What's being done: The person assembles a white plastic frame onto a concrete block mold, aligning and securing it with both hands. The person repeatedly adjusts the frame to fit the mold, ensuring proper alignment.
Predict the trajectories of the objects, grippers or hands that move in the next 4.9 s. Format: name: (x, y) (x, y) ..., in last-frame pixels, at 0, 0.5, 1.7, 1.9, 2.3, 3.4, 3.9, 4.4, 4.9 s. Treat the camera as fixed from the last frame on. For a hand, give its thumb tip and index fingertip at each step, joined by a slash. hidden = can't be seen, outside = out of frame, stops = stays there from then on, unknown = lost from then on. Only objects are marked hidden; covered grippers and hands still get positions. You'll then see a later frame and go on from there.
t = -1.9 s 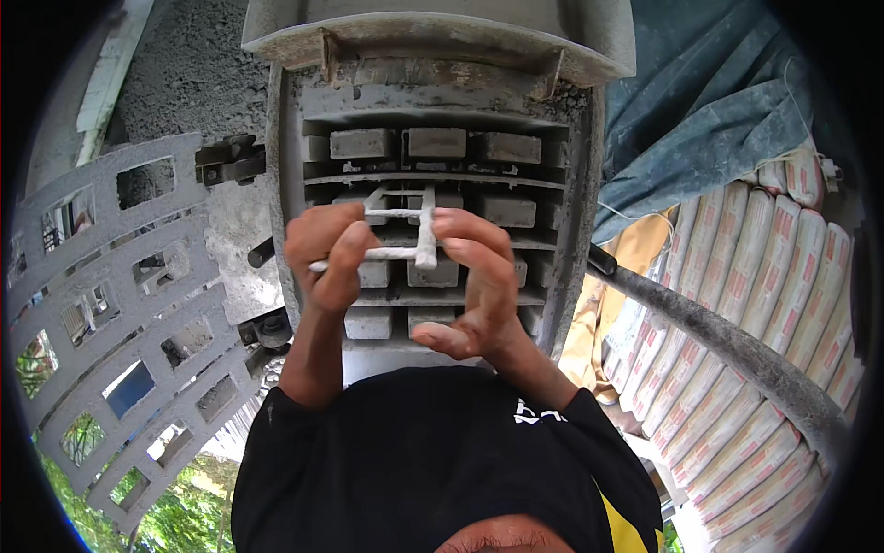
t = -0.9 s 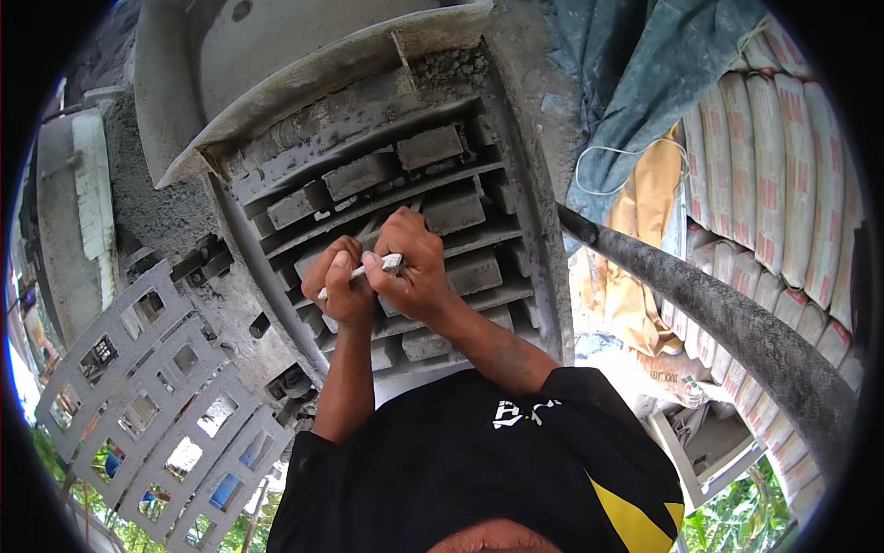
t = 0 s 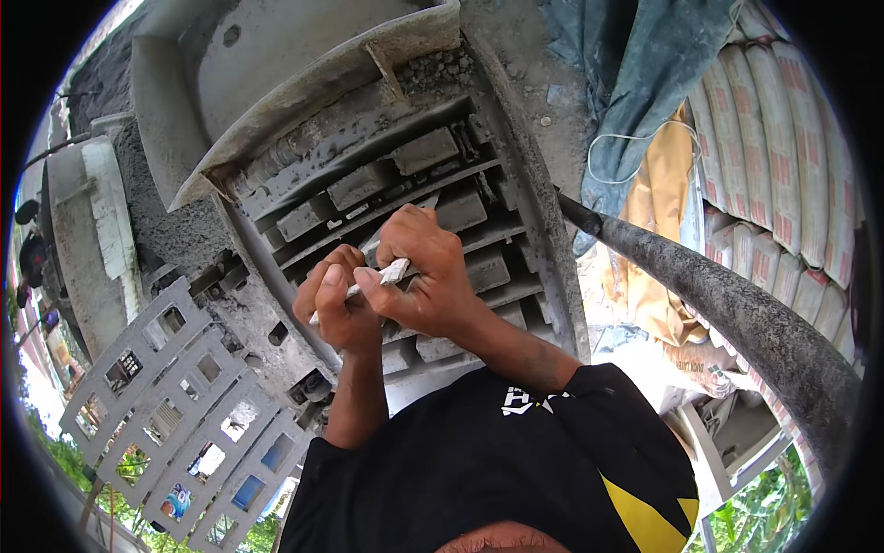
white ladder-shaped frame tool: (370, 249) (437, 229) (269, 294) (299, 259) (347, 213) (207, 328) (228, 259) (265, 224) (366, 167)
left hand: (341, 264)/(354, 280) (411, 243)/(415, 254) (179, 374)/(219, 385) (234, 313)/(262, 335) (325, 197)/(329, 232) (109, 428)/(138, 433) (176, 284)/(199, 289) (227, 238)/(252, 253) (326, 152)/(342, 186)
right hand: (372, 263)/(400, 262) (441, 234)/(461, 233) (239, 413)/(233, 381) (274, 351)/(293, 313) (341, 228)/(377, 222) (181, 452)/(174, 428) (199, 294)/(229, 272) (263, 226)/(296, 226) (368, 144)/(408, 158)

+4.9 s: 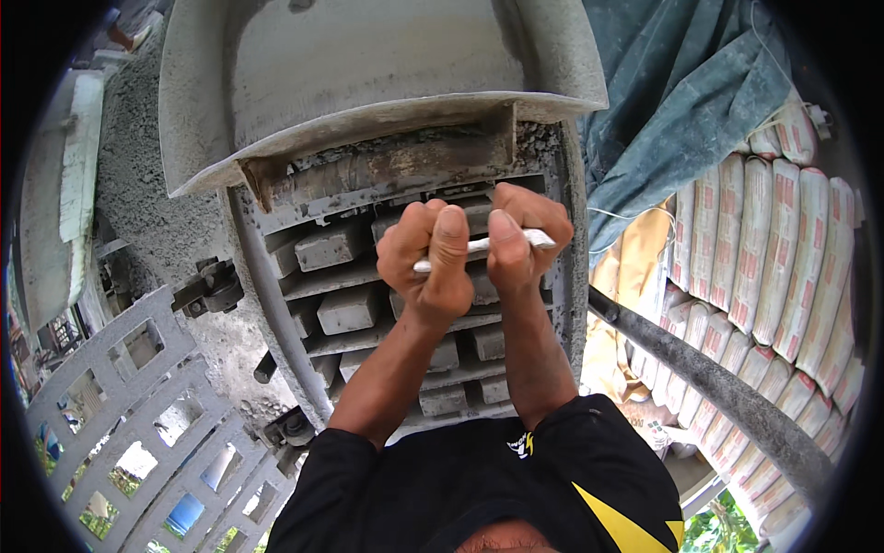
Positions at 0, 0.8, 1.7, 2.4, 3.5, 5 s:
white ladder-shaped frame tool: (478, 238) (559, 162) (568, 205) (491, 315) (509, 273) (283, 323)
left hand: (446, 208)/(442, 249) (550, 110)/(530, 163) (560, 200)/(540, 192) (204, 547)/(256, 488) (489, 284)/(481, 301) (205, 341)/(228, 350)
right hand: (488, 214)/(511, 236) (571, 129)/(569, 173) (582, 169)/(568, 199) outside/(392, 483) (546, 308)/(530, 291) (257, 377)/(288, 345)

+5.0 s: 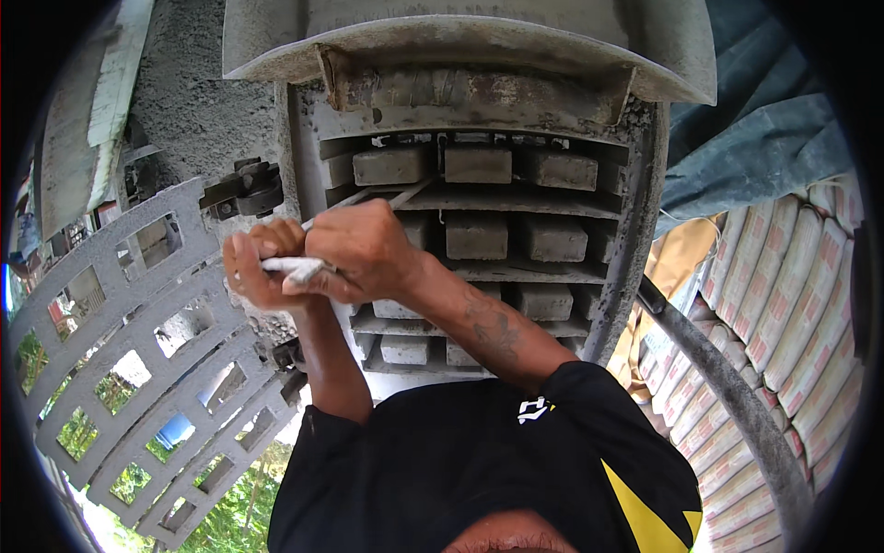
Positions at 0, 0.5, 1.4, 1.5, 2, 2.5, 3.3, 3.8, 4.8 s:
white ladder-shaped frame tool: (331, 232) (310, 245) (298, 287) (309, 265) (331, 250) (322, 256) (465, 363) (537, 283) hidden
left hand: (235, 241)/(260, 254) (228, 209)/(248, 242) (147, 343)/(178, 353) (204, 259)/(234, 281) (253, 237)/(274, 262) (240, 257)/(263, 277) (265, 381)/(300, 395) (305, 242)/(354, 232) (370, 457)/(360, 449)
right hand: (291, 287)/(333, 258) (287, 269)/(323, 250) (216, 401)/(238, 372) (261, 310)/(287, 289) (304, 278)/(331, 263) (302, 297)/(326, 279) (374, 452)/(390, 437) (412, 338)/(437, 338) (222, 351)/(184, 316)

